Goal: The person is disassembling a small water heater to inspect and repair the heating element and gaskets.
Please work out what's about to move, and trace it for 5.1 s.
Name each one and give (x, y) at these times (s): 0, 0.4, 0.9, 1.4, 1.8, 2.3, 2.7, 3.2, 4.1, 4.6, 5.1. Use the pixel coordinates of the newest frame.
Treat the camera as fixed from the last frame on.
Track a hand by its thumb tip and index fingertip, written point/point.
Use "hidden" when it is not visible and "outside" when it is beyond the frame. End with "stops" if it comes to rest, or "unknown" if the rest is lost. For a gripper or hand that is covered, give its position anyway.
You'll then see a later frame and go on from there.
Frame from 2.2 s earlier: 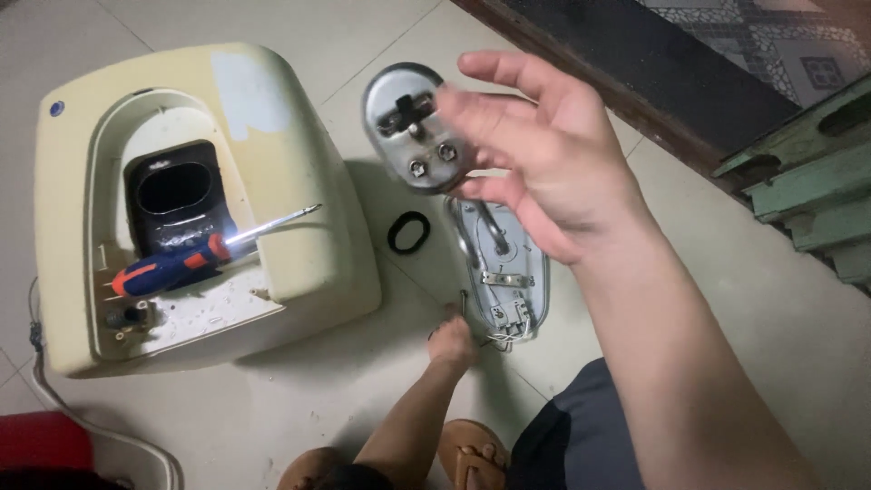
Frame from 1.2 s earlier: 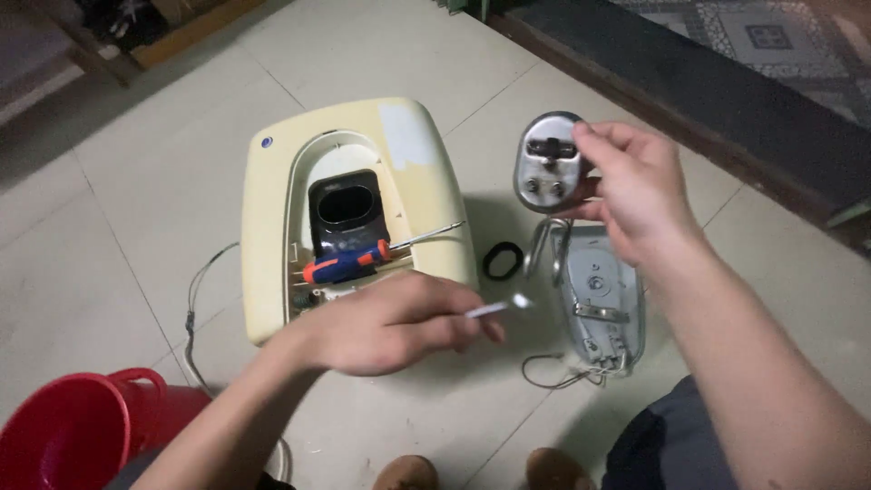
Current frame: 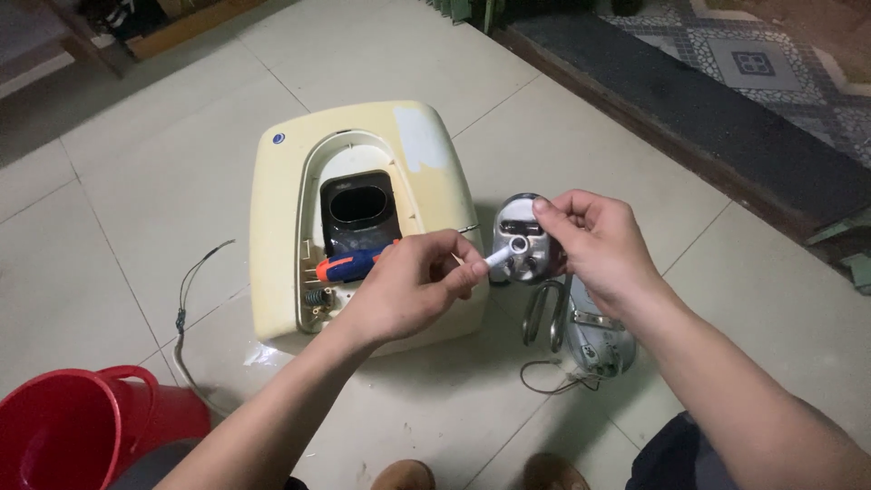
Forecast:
metal heating element with oval flange: (528, 252) (527, 252) (522, 253) (530, 249) (529, 255) (523, 279) (521, 262) (521, 253) (498, 268) stops
silver ring wrench: (493, 260) (491, 254) (486, 259) (494, 250) (495, 253) (487, 268) (489, 250) (488, 248) (452, 206) (469, 245) (449, 212)
left hand: (481, 269)/(482, 276) (484, 263)/(480, 266) (475, 264)/(475, 270) (486, 256)/(482, 263) (486, 260)/(481, 268) (477, 272)/(472, 273) (480, 257)/(474, 261) (478, 254)/(471, 259) (468, 223)/(465, 229) (458, 241)/(467, 225) (461, 236)/(450, 207)
right hand: (538, 202)/(535, 223) (538, 202)/(535, 226) (533, 203)/(529, 227) (543, 195)/(536, 216) (542, 201)/(535, 222) (520, 220)/(509, 239) (524, 204)/(517, 227) (520, 201)/(521, 219) (506, 230)/(494, 233) (514, 225)/(492, 228) (521, 221)/(500, 222)

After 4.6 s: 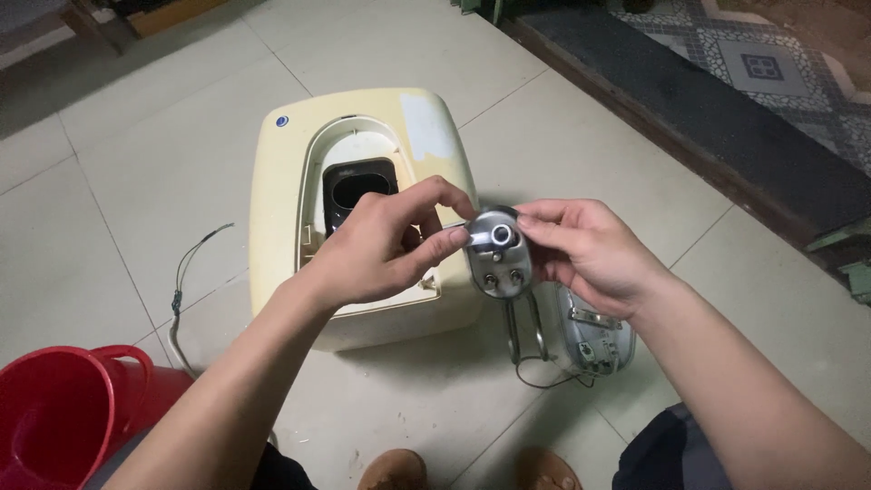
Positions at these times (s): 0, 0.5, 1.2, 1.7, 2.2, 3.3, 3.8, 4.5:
metal heating element with oval flange: (501, 264) (502, 261) (505, 287) (504, 264) (501, 268) (505, 260) (508, 248) (512, 226)
silver ring wrench: (471, 238) (452, 204) (483, 251) (475, 229) (473, 226) (466, 220) (465, 222) (478, 224)
left hand: (461, 233)/(470, 217) (464, 228)/(455, 198) (482, 263)/(481, 248) (477, 237)/(466, 232) (481, 234)/(469, 230) (475, 234)/(478, 216) (476, 234)/(483, 211) (473, 228)/(476, 227)
right hand: (518, 219)/(495, 221) (525, 215)/(503, 216) (502, 236)/(486, 241) (514, 212)/(499, 217) (504, 240)/(493, 225) (515, 229)/(506, 217) (516, 212)/(508, 207) (527, 196)/(521, 190)

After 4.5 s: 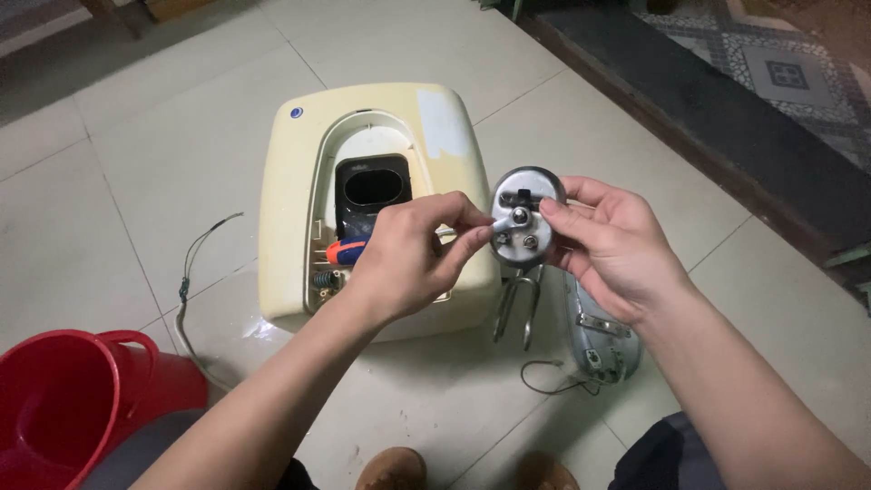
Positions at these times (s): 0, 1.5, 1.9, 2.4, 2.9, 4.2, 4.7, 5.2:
metal heating element with oval flange: (525, 231) (518, 241) (525, 247) (504, 266) (513, 264) (516, 252) (520, 247) (519, 244)
silver ring wrench: (491, 229) (472, 225) (457, 204) (487, 230) (494, 228) (469, 197) stops
left hand: (486, 232)/(489, 231) (487, 244)/(466, 215) (480, 220)/(432, 235) (495, 240)/(461, 234) (496, 233)/(467, 239) (503, 245)/(497, 218) (505, 249)/(498, 224) (505, 248)/(489, 224)
right hand: (542, 201)/(536, 194) (532, 218)/(507, 199) (537, 225)/(515, 204) (509, 240)/(490, 217) (518, 236)/(502, 207) (529, 240)/(505, 207) (540, 255)/(522, 211) (539, 271)/(529, 195)

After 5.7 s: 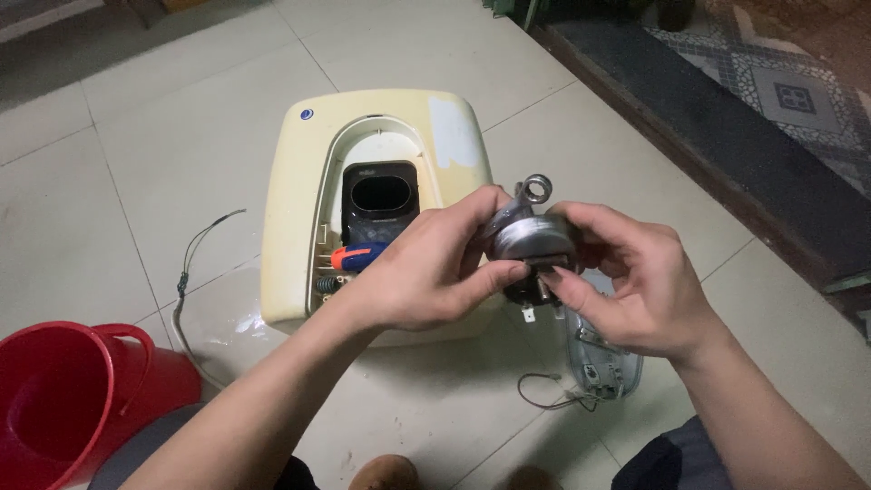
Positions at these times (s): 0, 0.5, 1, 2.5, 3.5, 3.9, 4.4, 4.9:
metal heating element with oval flange: (536, 259) (537, 255) (548, 240) (537, 246) (526, 271) (504, 299) (520, 282) (536, 249)
silver ring wrench: (506, 214) (500, 216) (491, 204) (496, 245) (489, 262) (470, 283) (483, 270) (512, 194)
left hand: (518, 269)/(501, 242) (519, 262)/(505, 225) (492, 218)/(504, 209) (496, 245)/(486, 233) (488, 261)/(476, 265) (465, 281)/(457, 282) (463, 274)/(477, 268) (528, 210)/(525, 194)
right hand: (546, 281)/(546, 222) (539, 267)/(536, 223) (554, 231)/(553, 190) (548, 232)/(544, 191) (533, 251)/(532, 215) (514, 279)/(510, 237) (539, 270)/(518, 224) (549, 237)/(533, 206)

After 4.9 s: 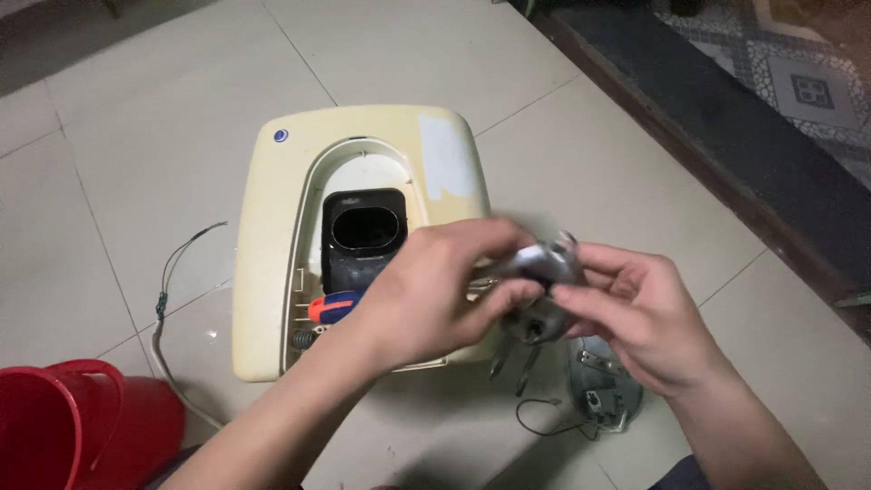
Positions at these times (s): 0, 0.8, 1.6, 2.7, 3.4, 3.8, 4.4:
metal heating element with oval flange: (539, 308) (511, 340) (449, 305) (447, 261) (441, 264) stops
silver ring wrench: (512, 265) (496, 296) (379, 274) (370, 265) (366, 252) (366, 243) (366, 228)
blue and orange screwdriver: (340, 305) (340, 305) (380, 295) (350, 293) stops
left hand: (531, 287)/(527, 265) (487, 309)/(472, 299) (370, 309)/(359, 278) (344, 303)/(371, 270) (344, 269)/(357, 258) (349, 219)/(337, 216) (360, 237)/(364, 229)
right hand: (554, 298)/(535, 255) (507, 323)/(488, 289) (441, 321)/(431, 269) (439, 264)/(470, 269) (448, 248)/(468, 278) (445, 248)/(471, 286) (441, 250)/(465, 286)

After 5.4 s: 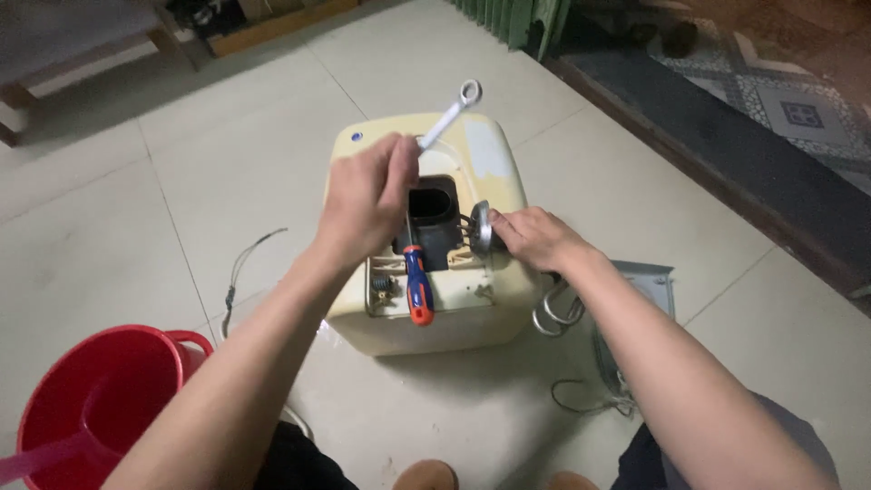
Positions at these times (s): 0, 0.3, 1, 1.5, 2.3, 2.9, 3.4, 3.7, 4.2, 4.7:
metal heating element with oval flange: (486, 230) (486, 230) (487, 232) (511, 221) (624, 307) (597, 265) (586, 262) (550, 253) (546, 233) (553, 238)
silver ring wrench: (438, 128) (448, 132) (447, 138) (408, 120) (532, 174) (538, 177) (525, 176) (512, 167) (479, 202) (495, 228)
left hand: (420, 156)/(420, 186) (416, 140)/(419, 183) (412, 142)/(416, 203) (386, 130)/(399, 203) (543, 203)/(568, 229) (570, 224)/(570, 223) (562, 222)/(557, 220) (489, 185)/(497, 180) (467, 227)/(469, 249) (494, 257)/(490, 261)
right hand: (491, 214)/(502, 252) (495, 208)/(510, 252) (499, 209)/(504, 248) (528, 202)/(529, 244) (643, 384)/(622, 281) (601, 330)/(586, 241) (585, 322)/(575, 249) (535, 312)/(556, 236) (553, 260)/(563, 218) (590, 262)/(574, 235)

